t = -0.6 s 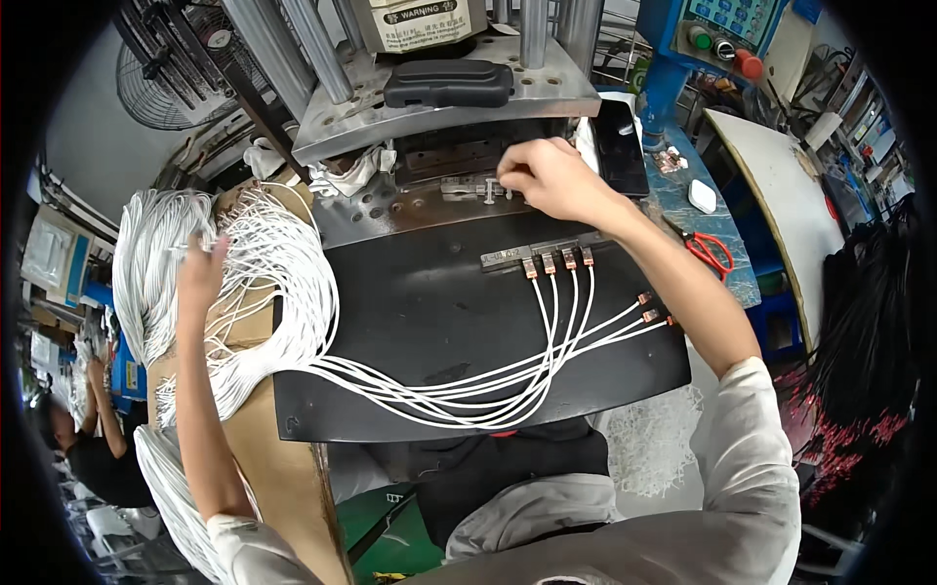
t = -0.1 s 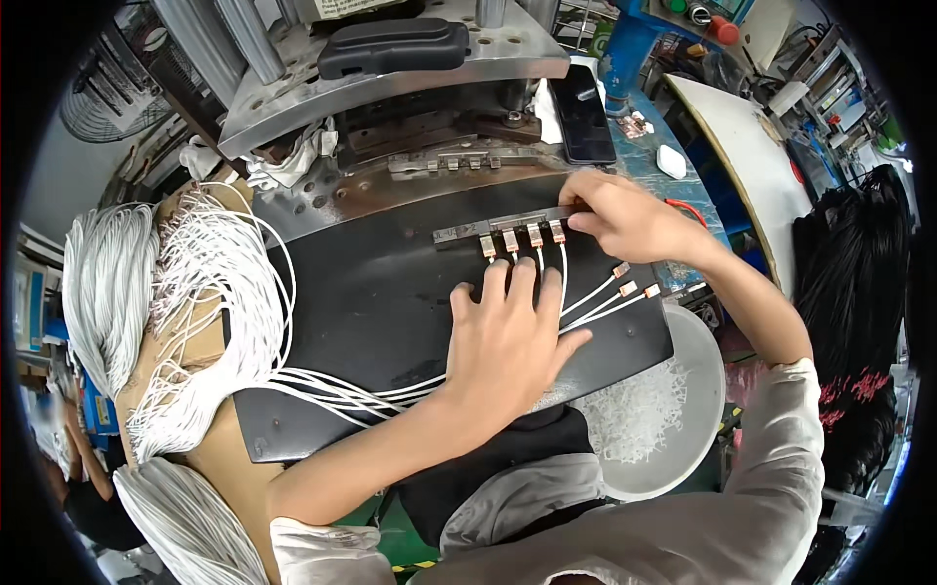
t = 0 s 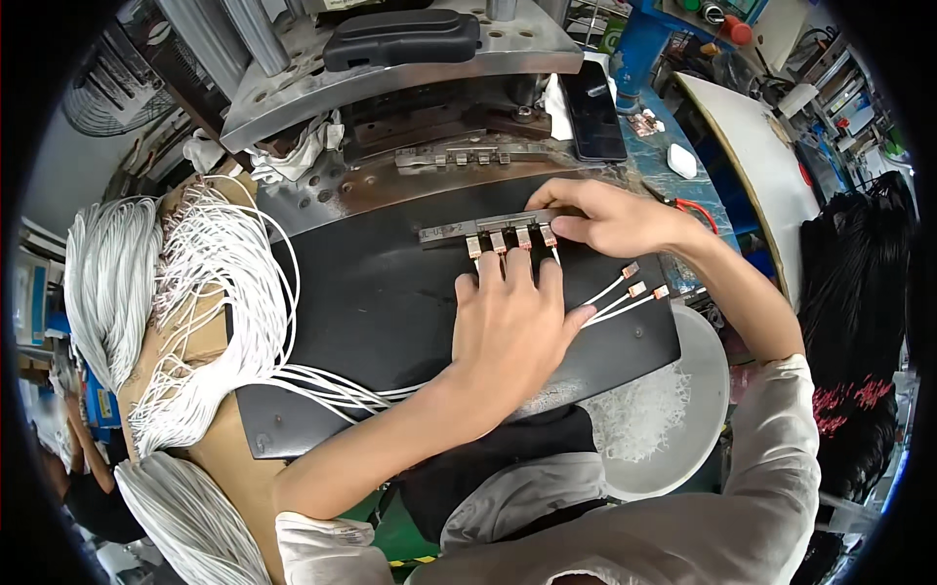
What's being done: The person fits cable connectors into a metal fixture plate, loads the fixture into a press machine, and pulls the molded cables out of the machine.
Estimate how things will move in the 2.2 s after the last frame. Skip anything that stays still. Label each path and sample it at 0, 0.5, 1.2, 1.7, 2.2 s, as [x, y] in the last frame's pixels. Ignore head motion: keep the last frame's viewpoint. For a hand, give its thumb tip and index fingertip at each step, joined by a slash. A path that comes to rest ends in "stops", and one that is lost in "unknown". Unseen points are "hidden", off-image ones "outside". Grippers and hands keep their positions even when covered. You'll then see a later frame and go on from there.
bunch of four white cables: [498, 348] [413, 275] stops
left hand: [576, 321]/[543, 293] [445, 154]/[425, 161] [459, 517]/[482, 474] [375, 441]/[391, 440] [411, 478]/[417, 478]
right hand: [557, 219]/[542, 208] [469, 73]/[463, 61] [635, 494]/[578, 485] [610, 380]/[571, 384] [609, 375]/[576, 381]

